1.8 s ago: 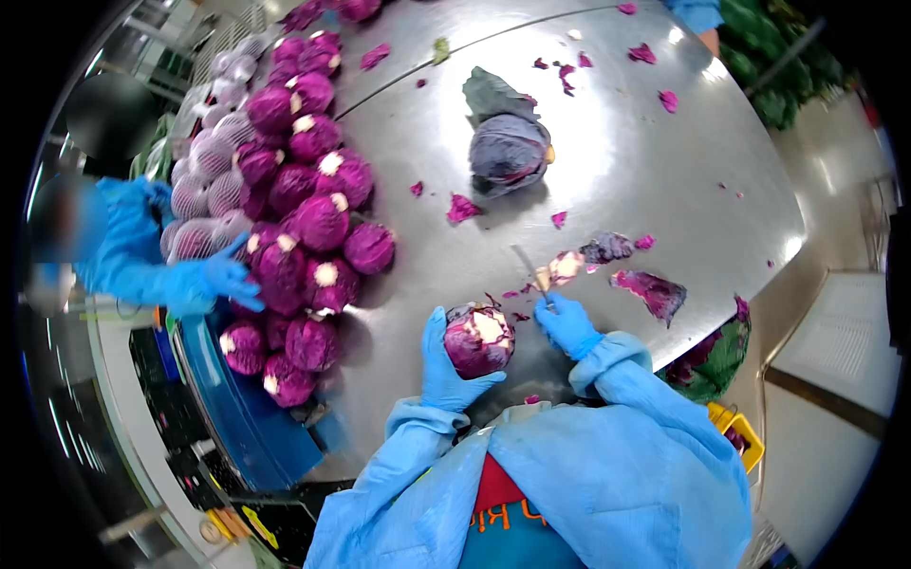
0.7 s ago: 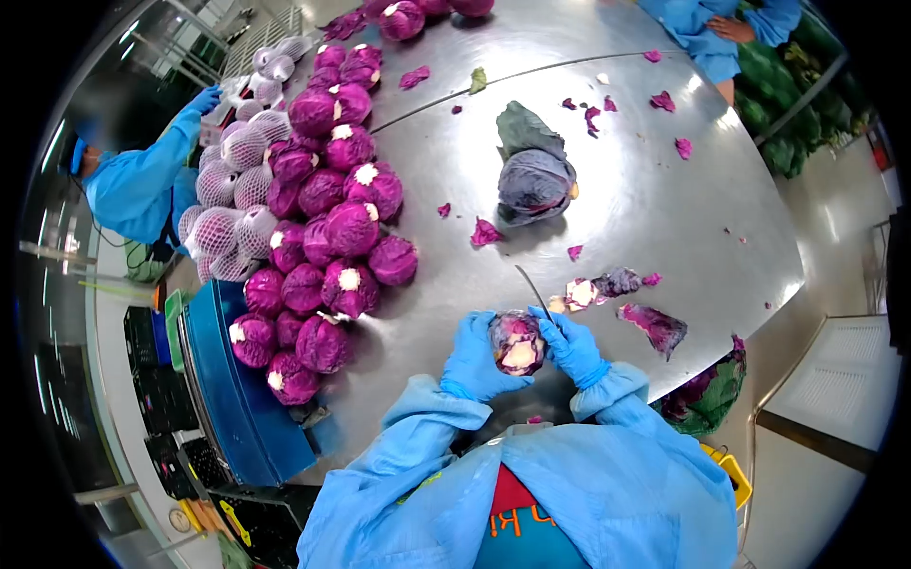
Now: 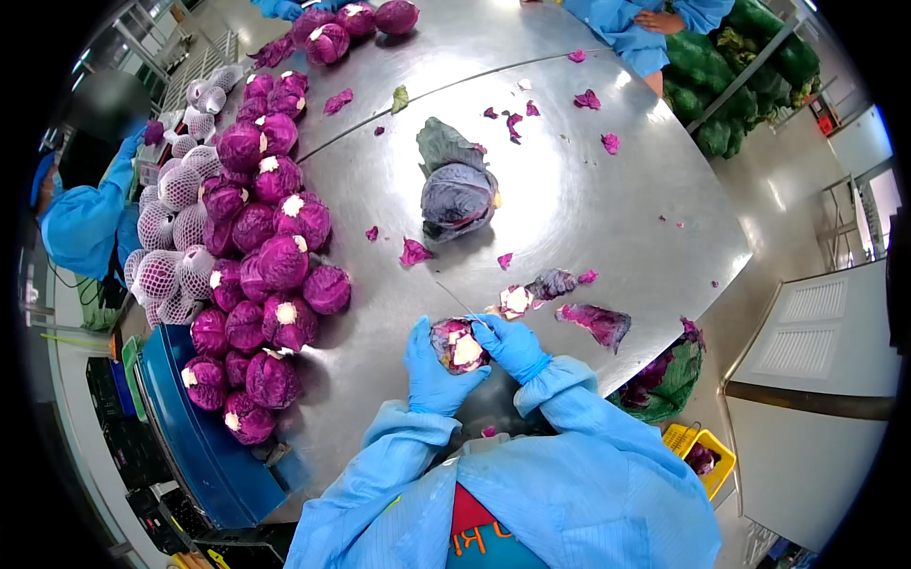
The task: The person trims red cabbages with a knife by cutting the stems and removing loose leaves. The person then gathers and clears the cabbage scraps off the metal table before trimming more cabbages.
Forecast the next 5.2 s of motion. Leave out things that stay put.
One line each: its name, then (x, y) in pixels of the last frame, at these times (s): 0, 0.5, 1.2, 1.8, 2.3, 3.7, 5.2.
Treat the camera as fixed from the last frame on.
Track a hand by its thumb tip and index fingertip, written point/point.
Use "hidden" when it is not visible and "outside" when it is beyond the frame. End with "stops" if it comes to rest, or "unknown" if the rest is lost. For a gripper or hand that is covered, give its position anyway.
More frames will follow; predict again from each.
red cabbage: (460, 347) (423, 367) (433, 364) (437, 371) (410, 369) (406, 364) (446, 337)
knife: (464, 319) (546, 270) (472, 299) (442, 344) (500, 256) (394, 233) hidden
cut cabbage stem piece: (515, 300) (582, 271) (618, 247) stops
gray-purple leaf scrap: (554, 284) (546, 281) (616, 336) stops
left hand: (483, 371)/(423, 323) (448, 393)/(385, 344) (459, 389)/(404, 340) (455, 400)/(418, 339) (427, 397)/(373, 347) (417, 387)/(372, 339) (470, 361)/(421, 311)
right hand: (475, 329)/(476, 316) (544, 289)/(565, 264) (488, 325)/(496, 317) (448, 358)/(453, 344) (510, 288)/(511, 259) (420, 251)/(405, 236) (466, 342)/(469, 317)

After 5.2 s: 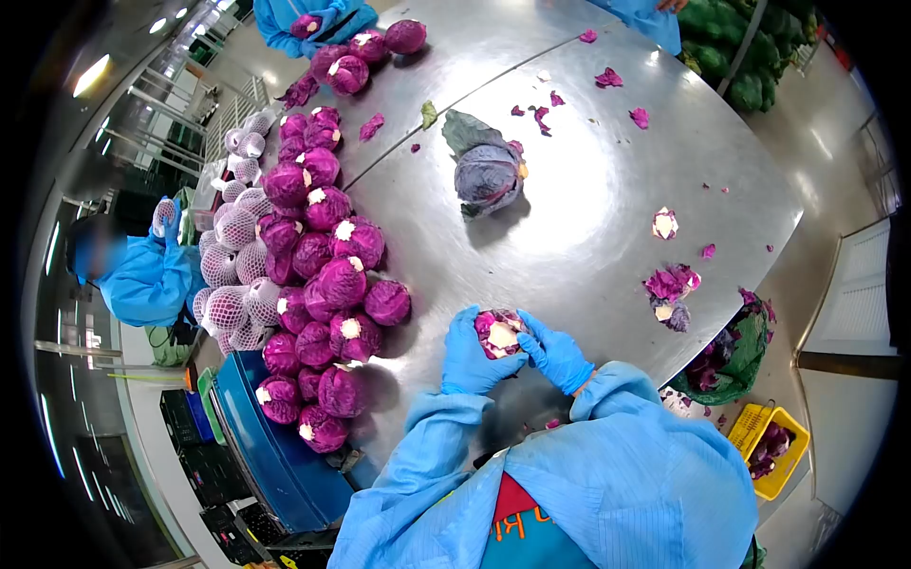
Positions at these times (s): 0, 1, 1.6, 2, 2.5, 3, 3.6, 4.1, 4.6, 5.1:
red cabbage: (500, 334) (495, 365) (482, 367) (484, 365) (471, 377) (481, 371) (478, 376) (483, 374) (486, 371) (485, 366)
knife: hidden hidden (549, 267) (498, 320) (584, 264) (498, 313) (538, 277) (513, 305) (482, 337) (474, 359)
magenta cabbage leaf piece: hidden hidden (558, 306) (621, 282) stops
left hand: (524, 356)/(474, 312) (517, 395)/(467, 348) (506, 397)/(452, 352) (500, 366)/(462, 338) (475, 382)/(450, 351) (495, 378)/(456, 347) (492, 395)/(465, 350) (497, 394)/(467, 347) (485, 355)/(476, 331) (493, 354)/(483, 327)
right hand: (519, 338)/(522, 313) (502, 328)/(506, 292) (557, 299)/(566, 274) (499, 357)/(503, 341) (590, 291)/(598, 274) (492, 348)/(493, 343) (541, 306)/(556, 300) (499, 343)/(506, 339) (515, 375)/(501, 338) (510, 380)/(493, 353)

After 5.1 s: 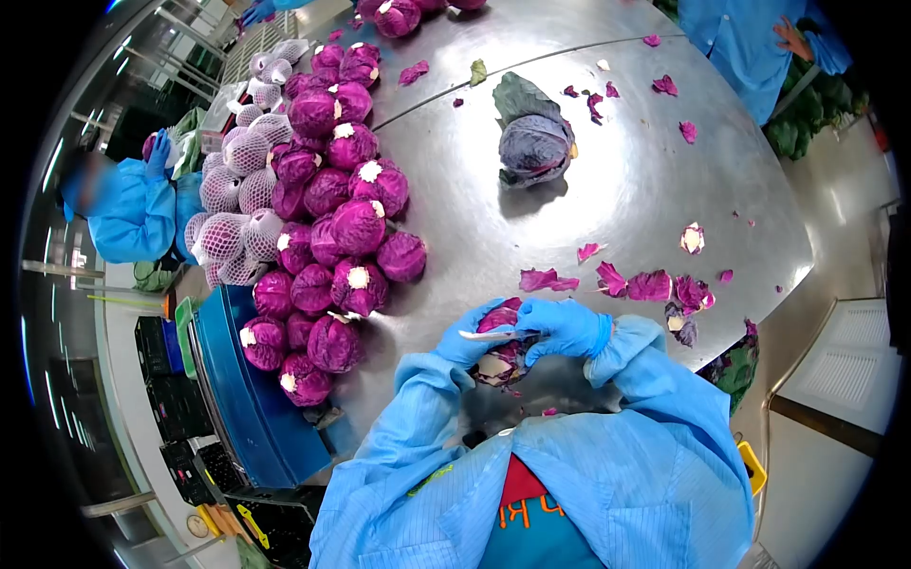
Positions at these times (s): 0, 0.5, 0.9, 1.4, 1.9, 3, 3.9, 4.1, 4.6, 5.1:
red cabbage: (503, 343) (506, 341) (513, 335) (513, 334) (523, 331) (537, 325) (522, 331) (526, 332) (531, 328) (534, 331)
knife: (495, 334) (545, 339) (701, 281) (537, 245) (737, 318) hidden (538, 291) (557, 306) (560, 297) (546, 275)
left hand: (514, 332)/(504, 301) (506, 313)/(503, 302) (494, 305)/(495, 288) (523, 370)/(481, 298) (535, 363)/(506, 298) (565, 344)/(512, 293) (542, 360)/(500, 304) (544, 360)/(505, 304) (551, 351)/(512, 297) (555, 360)/(519, 311)
right hand: (529, 363)/(516, 331) (564, 364)/(562, 348) (691, 304)/(699, 294) (566, 261)/(561, 240) (721, 341)/(737, 328) (551, 305)/(546, 303) (538, 347)/(546, 319) (541, 340)/(548, 323) (556, 337)/(565, 338) (537, 322)/(542, 300)

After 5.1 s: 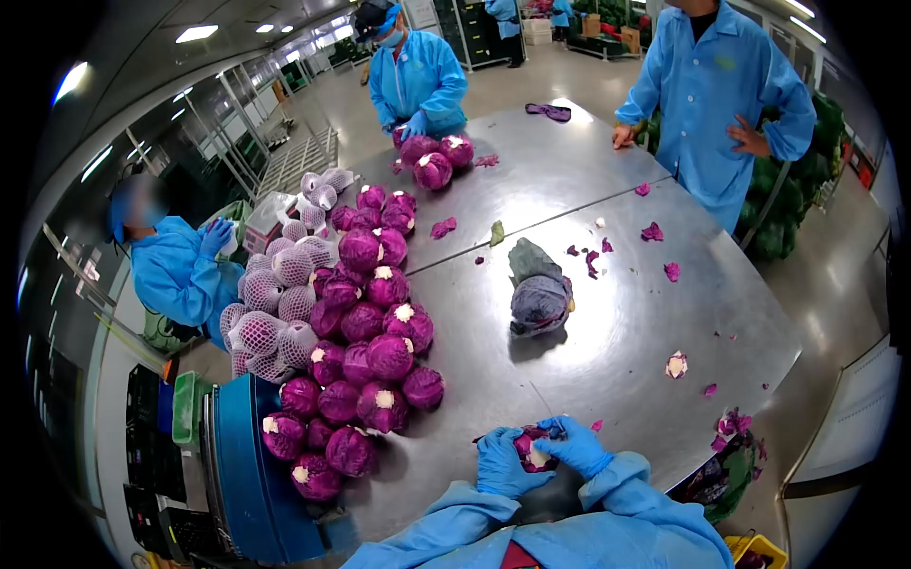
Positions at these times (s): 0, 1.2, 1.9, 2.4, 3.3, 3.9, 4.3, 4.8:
red cabbage: (534, 450) (522, 460) (518, 455) (523, 461) (517, 460) (515, 456) (513, 459) (499, 463)
knife: (545, 405) (609, 383) (545, 410) (517, 431) (517, 439) (516, 445) (562, 432) (532, 434)
magenta cabbage leaf piece: hidden (609, 404) (631, 407) stops
left hand: (552, 471)/(521, 433) (531, 489)/(510, 442) (528, 487)/(498, 433) (536, 461)/(511, 436) (520, 459)/(492, 439) (524, 454)/(497, 434) (520, 452)/(494, 431) (495, 460)/(489, 436)
right hand: (537, 443)/(542, 426) (619, 403)/(624, 401) (537, 447)/(545, 435) (534, 448)/(535, 442) (562, 449)/(568, 434) (527, 482)/(524, 451) (550, 457)/(557, 454) (542, 444)/(551, 415)

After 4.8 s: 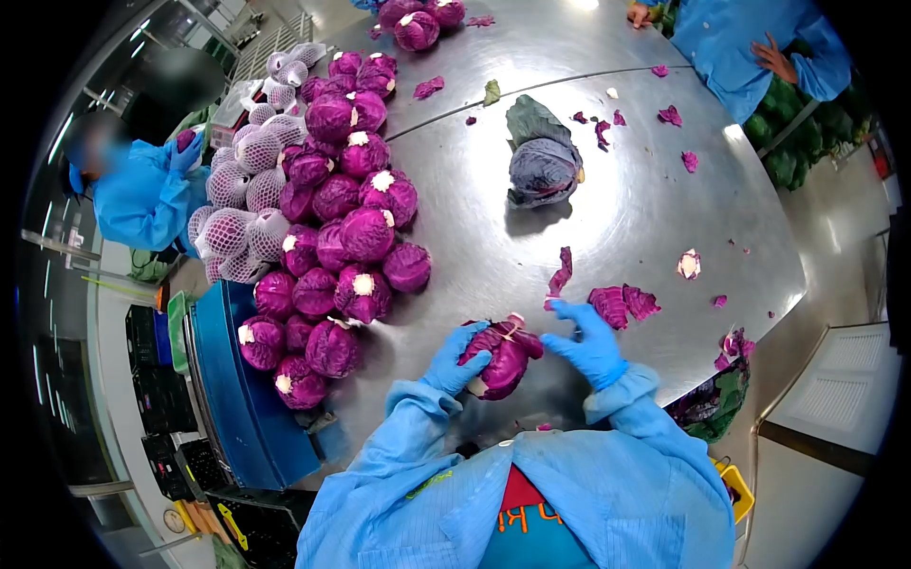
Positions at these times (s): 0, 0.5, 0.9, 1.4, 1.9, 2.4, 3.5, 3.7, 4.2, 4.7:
red cabbage: (495, 360) (503, 367) (492, 374) (494, 347) (503, 353) (486, 360) (515, 363) (527, 360) (551, 342) (547, 342)
knife: (533, 326) (499, 325) (591, 306) (691, 281) (579, 250) (623, 286) (519, 305) (534, 301) (561, 294) (585, 288)
magenta cabbage leaf piece: (641, 302) (641, 302) (641, 302) (710, 286) stops
narrow cabbage leaf strip: (561, 275) (561, 275) (561, 275) (561, 275) (585, 265) (666, 304) stops
left hand: (491, 356)/(483, 325) (519, 367)/(502, 328) (498, 379)/(489, 333) (472, 324)/(469, 321) (514, 383)/(504, 322) (495, 394)/(466, 324) (527, 389)/(520, 332) (540, 382)/(537, 332) (564, 375)/(569, 328) (558, 371)/(547, 306)
right hand: (546, 340)/(556, 305) (517, 348)/(523, 338) (546, 323)/(552, 322) (680, 318)/(694, 298) (600, 282)/(584, 253) (593, 322)/(598, 304) (519, 340)/(519, 331) (538, 334)/(538, 324) (574, 308)/(576, 302) (580, 314)/(580, 302)

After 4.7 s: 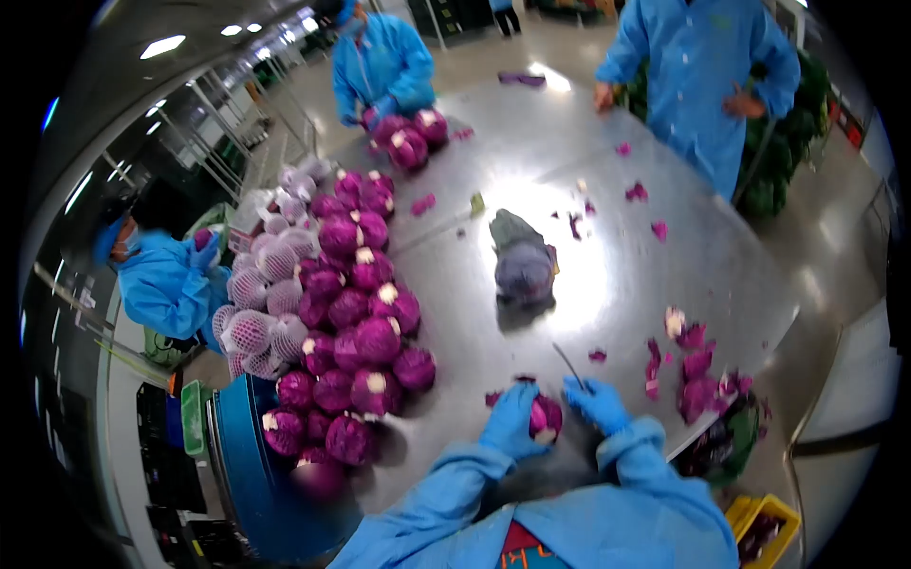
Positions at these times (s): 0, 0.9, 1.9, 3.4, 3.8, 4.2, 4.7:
red cabbage: (538, 418) (524, 399) (525, 386) (524, 401) (500, 412) (494, 422) (517, 379)
knife: (571, 368) (532, 401) hidden (527, 368) (515, 377) (498, 388) (517, 379)
left hand: (551, 442)/(534, 387) (534, 426)/(502, 378) (542, 405)/(514, 371) (542, 418)/(508, 381) (522, 431)/(480, 392) (372, 415)/(348, 404) (236, 473)/(224, 482)
right hand: (568, 392)/(569, 381) (544, 419)/(556, 425) (550, 374)/(551, 402) (539, 397)/(546, 394) (630, 359)/(637, 346) (505, 430)/(504, 374) (529, 397)/(535, 347)

